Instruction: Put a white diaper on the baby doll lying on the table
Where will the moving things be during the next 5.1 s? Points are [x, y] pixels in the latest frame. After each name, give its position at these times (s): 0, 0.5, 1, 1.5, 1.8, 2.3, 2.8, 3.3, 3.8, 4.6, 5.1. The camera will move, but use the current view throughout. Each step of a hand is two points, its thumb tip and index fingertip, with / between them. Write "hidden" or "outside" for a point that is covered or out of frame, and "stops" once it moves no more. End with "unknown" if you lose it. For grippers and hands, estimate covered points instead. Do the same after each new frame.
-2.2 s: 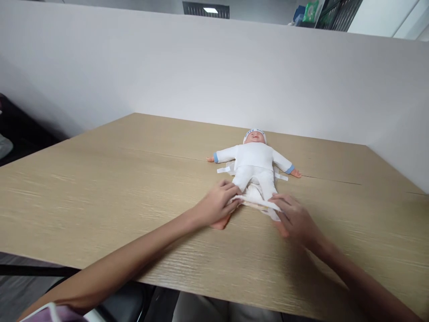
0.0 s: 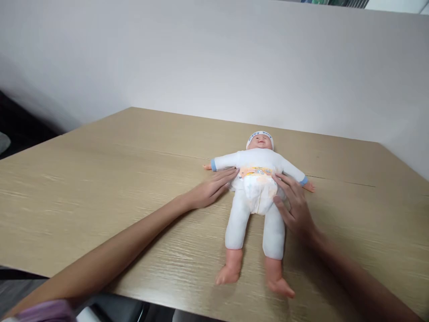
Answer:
baby doll in white clothes: [259, 177] [259, 177] [259, 177] [259, 177] [259, 177] [261, 174] [260, 175] [261, 175] [260, 177] [260, 177] [275, 205]
white diaper: [258, 190] [257, 191] [259, 192] [257, 189] [259, 190] [261, 189] [261, 190] [261, 189] [260, 190] [259, 191] [276, 223]
left hand: [230, 185]/[240, 172] [224, 181]/[214, 186] [251, 165]/[247, 177] [246, 176]/[239, 176] [252, 228]/[248, 231] [257, 214]/[245, 216] [254, 211]/[250, 215] [254, 211]/[246, 212] [254, 209]/[246, 199] [231, 179]/[230, 168] [239, 189]/[230, 176]
right hand: [277, 197]/[273, 180] [245, 175]/[254, 177] [243, 177]/[253, 179] [255, 177]/[253, 175] [267, 240]/[264, 241] [265, 218]/[268, 220] [263, 224]/[264, 216] [264, 216]/[269, 211] [270, 211]/[273, 210] [293, 187]/[295, 179] [298, 186]/[294, 175]

